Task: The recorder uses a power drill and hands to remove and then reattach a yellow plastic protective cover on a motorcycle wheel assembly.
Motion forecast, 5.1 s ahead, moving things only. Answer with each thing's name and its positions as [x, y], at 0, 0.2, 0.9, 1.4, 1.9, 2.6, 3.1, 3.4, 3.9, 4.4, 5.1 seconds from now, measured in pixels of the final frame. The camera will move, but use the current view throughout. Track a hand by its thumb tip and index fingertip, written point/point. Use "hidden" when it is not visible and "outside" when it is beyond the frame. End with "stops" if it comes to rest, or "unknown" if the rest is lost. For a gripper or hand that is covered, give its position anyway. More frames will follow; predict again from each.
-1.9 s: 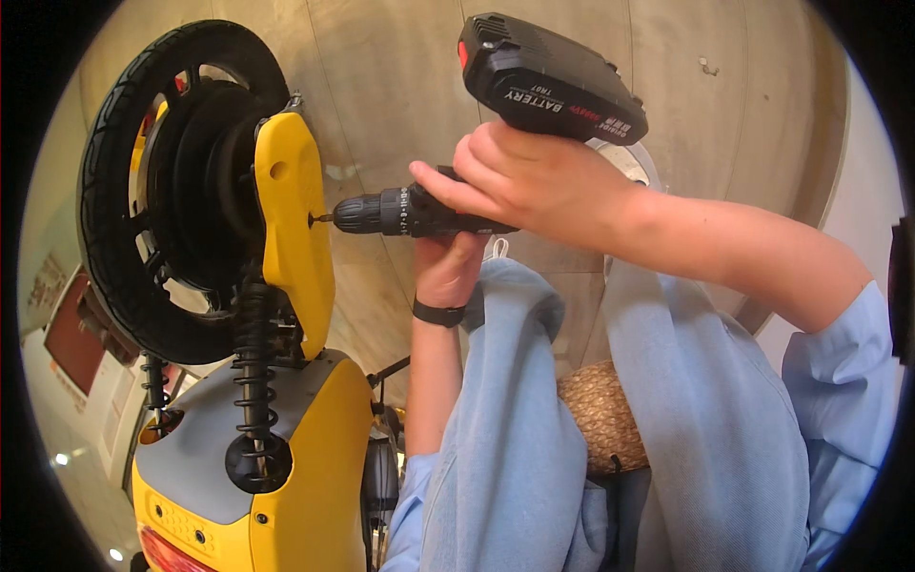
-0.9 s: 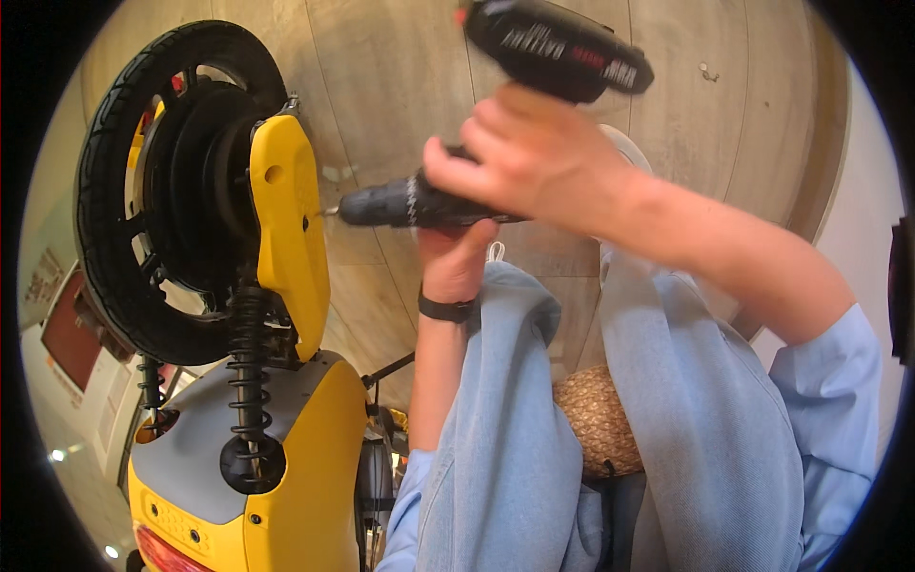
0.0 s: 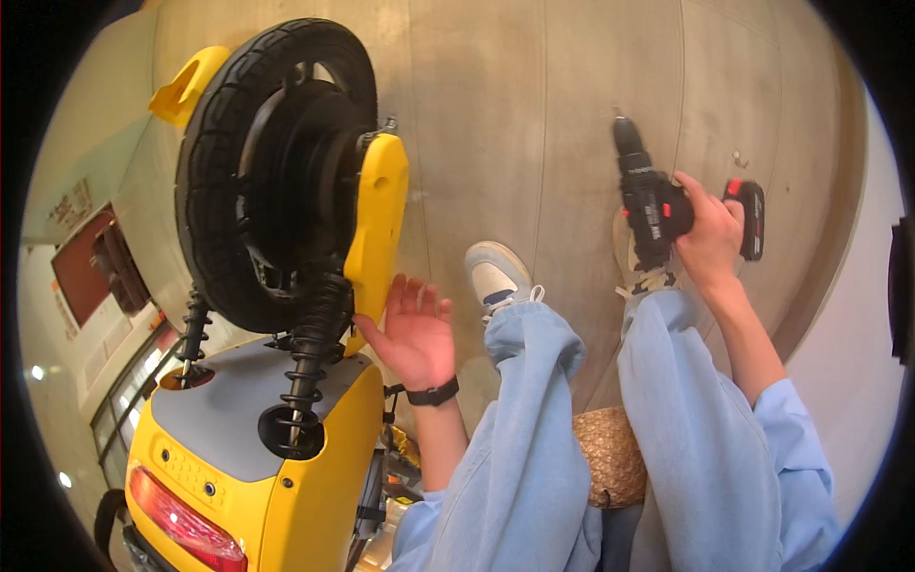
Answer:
black cordless power drill: [672, 214] [688, 212] [685, 246] [706, 228] [815, 274] hidden hidden hidden hidden hidden hidden
small wicker chair: [608, 458] [608, 458] [608, 458] hidden hidden [579, 511] [638, 473] [638, 503] outside hidden hidden
left hand: [369, 312]/[397, 283] [349, 321]/[367, 278] [388, 325]/[404, 309] [483, 448]/[479, 437] [527, 492]/[517, 477] outside outside/[617, 565] outside outside unknown
right hand: [685, 220]/[674, 177] [698, 219]/[698, 178] [692, 253]/[698, 217] [702, 257]/[720, 230] [789, 282]/[797, 267] unknown

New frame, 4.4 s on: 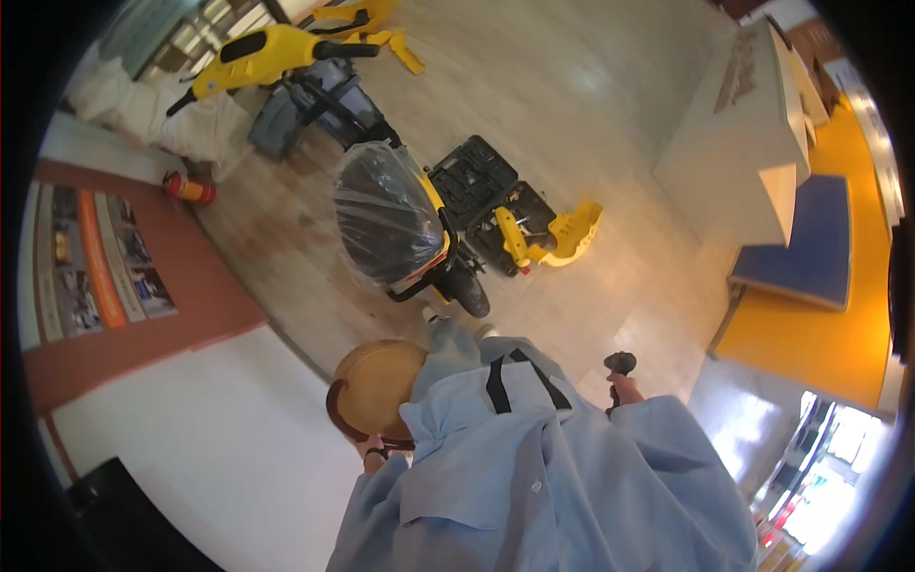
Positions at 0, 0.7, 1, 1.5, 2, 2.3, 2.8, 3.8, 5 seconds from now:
black cordless power drill: [619, 372] [620, 251] [599, 252] [551, 266] [539, 283] [535, 280] [525, 265] [589, 206] [591, 292]
small wicker chair: [377, 393] [499, 418] [549, 402] [570, 390] [582, 360] [577, 363] [565, 358] hidden hidden
left hand: [380, 423]/[371, 422] [545, 419]/[540, 415] [608, 424]/[602, 422] [602, 385]/[592, 389] [562, 359]/[546, 358] [557, 356]/[541, 349] [553, 349]/[541, 335] [449, 387]/[448, 403] [504, 311]/[494, 319]
right hand: [611, 373]/[612, 380] [616, 264]/[613, 257] [595, 266]/[593, 258] [550, 277]/[552, 275] [536, 290]/[537, 290] [530, 287]/[531, 286] [519, 270]/[520, 271] [582, 215]/[582, 203] [583, 295]/[599, 292]

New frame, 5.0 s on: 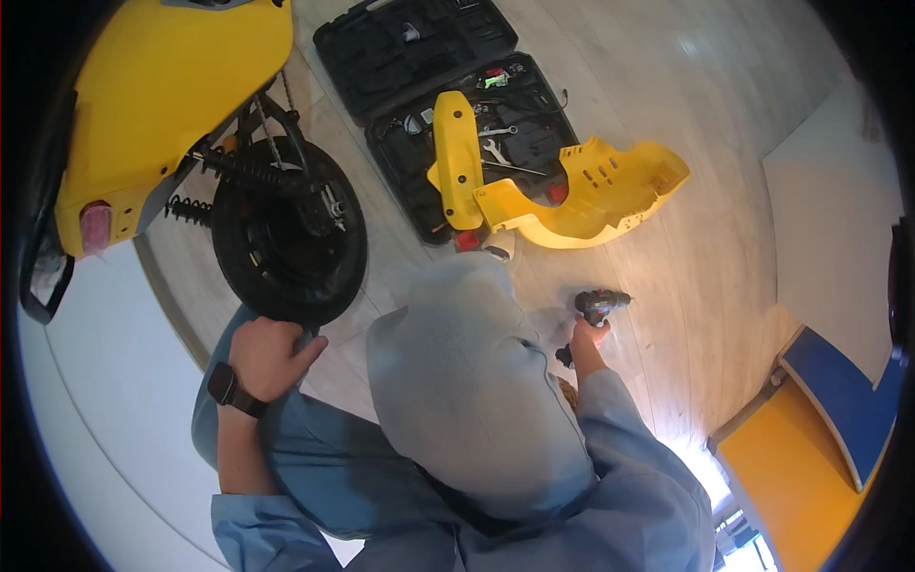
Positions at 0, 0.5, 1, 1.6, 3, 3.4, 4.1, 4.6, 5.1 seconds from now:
long narrow yellow plastic cover: [456, 160] [456, 160] [454, 152] [465, 151] [364, 95] [363, 133] [347, 141] stops
left hand: [320, 342]/[292, 354] [329, 328]/[305, 337] [303, 308]/[282, 321] [271, 330]/[257, 350] [339, 306]/[342, 304] [402, 300]/[393, 296] [346, 235]/[341, 224] stops
right hand: [576, 317]/[606, 321] [574, 298]/[599, 311] [439, 186]/[454, 163] [445, 182]/[481, 132] [340, 140]/[369, 79] [349, 176]/[375, 124] [339, 193]/[362, 136] stops

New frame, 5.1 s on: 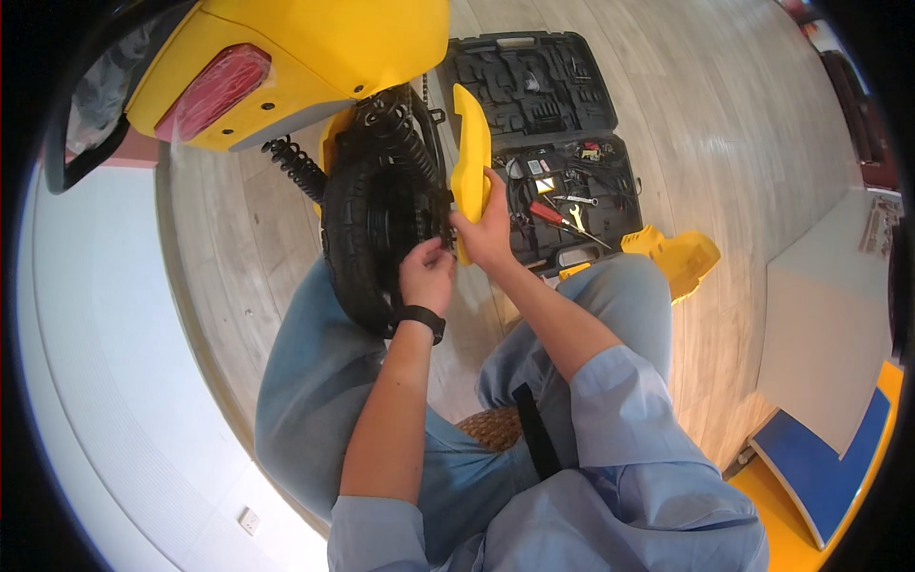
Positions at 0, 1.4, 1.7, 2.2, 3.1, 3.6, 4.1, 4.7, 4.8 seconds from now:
long narrow yellow plastic cover: [470, 167] [458, 165] [446, 163] [448, 172] [437, 174] [448, 174] [451, 172] [469, 165] [465, 167]
left hand: [449, 251]/[440, 239] [457, 254]/[440, 241] [458, 259]/[436, 241] [458, 261]/[435, 244] [452, 255]/[433, 244] [457, 257]/[433, 246] [467, 256]/[438, 244] [482, 253]/[448, 241] [483, 252]/[449, 240]
right hand: [458, 213]/[488, 169] [453, 199]/[476, 168] [450, 198]/[467, 170] [469, 180]/[460, 171] [462, 191]/[458, 181] [463, 192]/[449, 188] [468, 194]/[456, 188] [477, 195]/[464, 187] [477, 196]/[464, 189]

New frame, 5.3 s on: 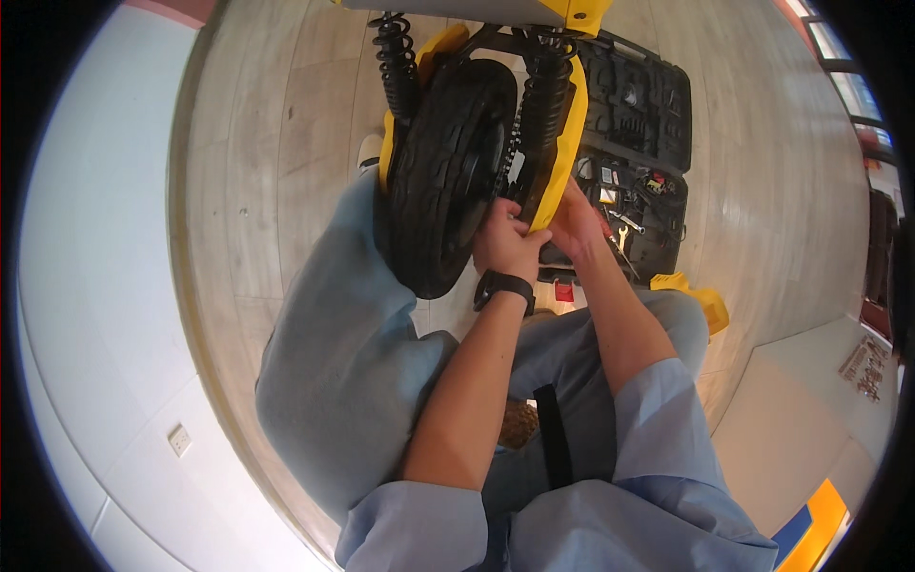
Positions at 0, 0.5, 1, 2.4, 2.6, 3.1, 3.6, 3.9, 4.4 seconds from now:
long narrow yellow plastic cover: [563, 143] [559, 141] [551, 137] [537, 143] [538, 138] [547, 138] [549, 144] stops
left hand: [546, 238]/[517, 213] [546, 235]/[517, 214] [540, 234]/[509, 215] [523, 233]/[494, 210] [522, 234]/[495, 211] [546, 231]/[533, 183] [540, 244]/[536, 194] [545, 251]/[543, 195] [553, 247]/[541, 194]
right hand: [557, 177]/[545, 163] [557, 174]/[545, 160] [556, 173]/[553, 172] [537, 174]/[538, 168] [541, 173]/[540, 166] [542, 175]/[533, 163] stops

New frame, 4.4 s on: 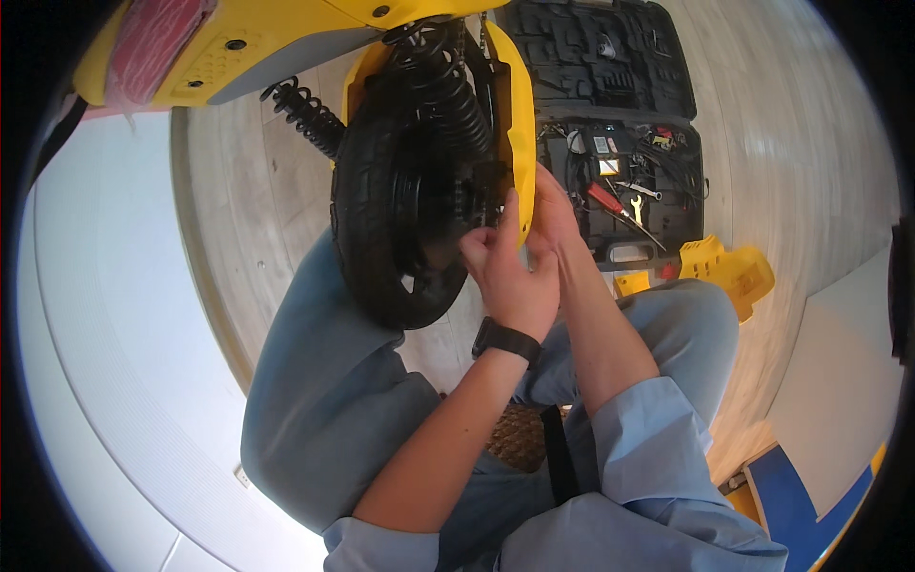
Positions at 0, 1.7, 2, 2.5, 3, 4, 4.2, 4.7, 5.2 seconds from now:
left hand: [540, 249]/[511, 195] [498, 228]/[480, 216] [491, 236]/[478, 218] [490, 235]/[474, 221] [504, 229]/[478, 216] [519, 231]/[484, 222] [524, 231]/[491, 220] [522, 227]/[493, 223] [530, 234]/[502, 230]

